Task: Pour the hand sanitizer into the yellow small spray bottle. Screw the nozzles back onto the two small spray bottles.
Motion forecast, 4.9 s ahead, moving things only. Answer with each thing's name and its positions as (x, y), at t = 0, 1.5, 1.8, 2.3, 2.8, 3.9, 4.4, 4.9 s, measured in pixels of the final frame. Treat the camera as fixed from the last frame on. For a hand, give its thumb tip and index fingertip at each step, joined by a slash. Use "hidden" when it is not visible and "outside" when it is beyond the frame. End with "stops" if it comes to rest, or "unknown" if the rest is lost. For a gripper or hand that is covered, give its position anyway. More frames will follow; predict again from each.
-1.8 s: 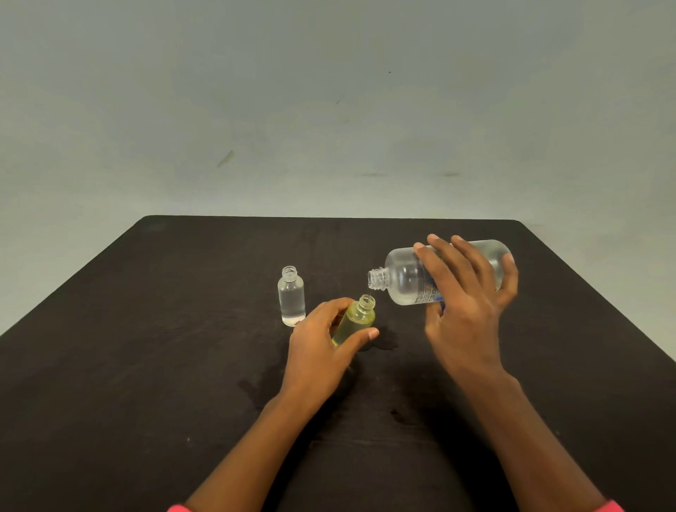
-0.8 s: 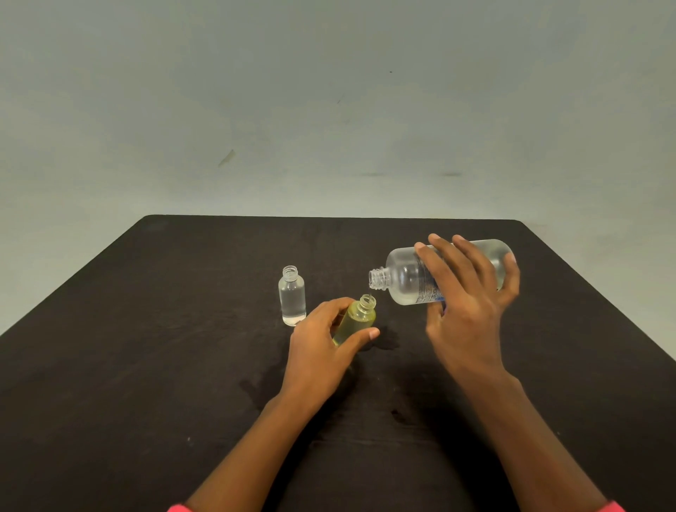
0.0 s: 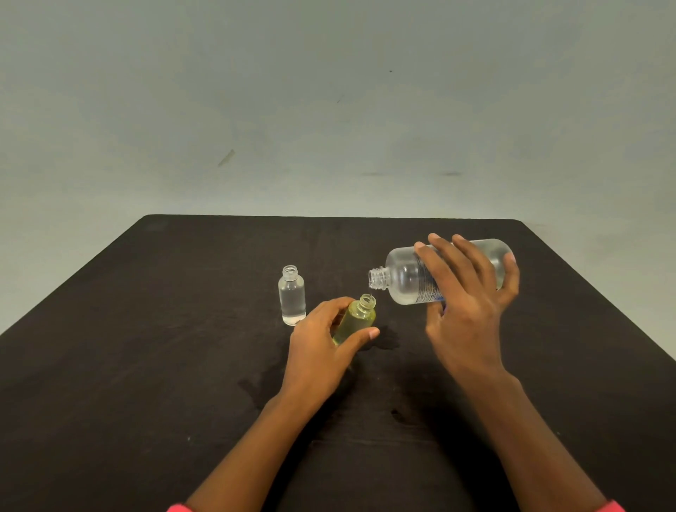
large clear sanitizer bottle with blue label: (440, 272) (420, 289) stops
small yellow spray bottle: (356, 322) (336, 314) (336, 314) (336, 314) (337, 315) (337, 314) (339, 314) (343, 317)
pink spray nozzle with tube: hidden hidden hidden (465, 308) (473, 307) (428, 260) (407, 286) (391, 297)
left hand: (377, 329)/(367, 304) (355, 316)/(344, 295) (356, 315)/(343, 294) (356, 315)/(344, 295) (357, 316)/(345, 297) (356, 315)/(343, 294) (358, 319)/(345, 294) (364, 324)/(351, 296)
right hand: (441, 293)/(423, 241) (390, 294)/(436, 254) (442, 259)/(459, 242) (461, 318)/(467, 303) (476, 322)/(474, 300) (428, 276)/(435, 243) (432, 286)/(402, 269) (411, 287)/(386, 280)

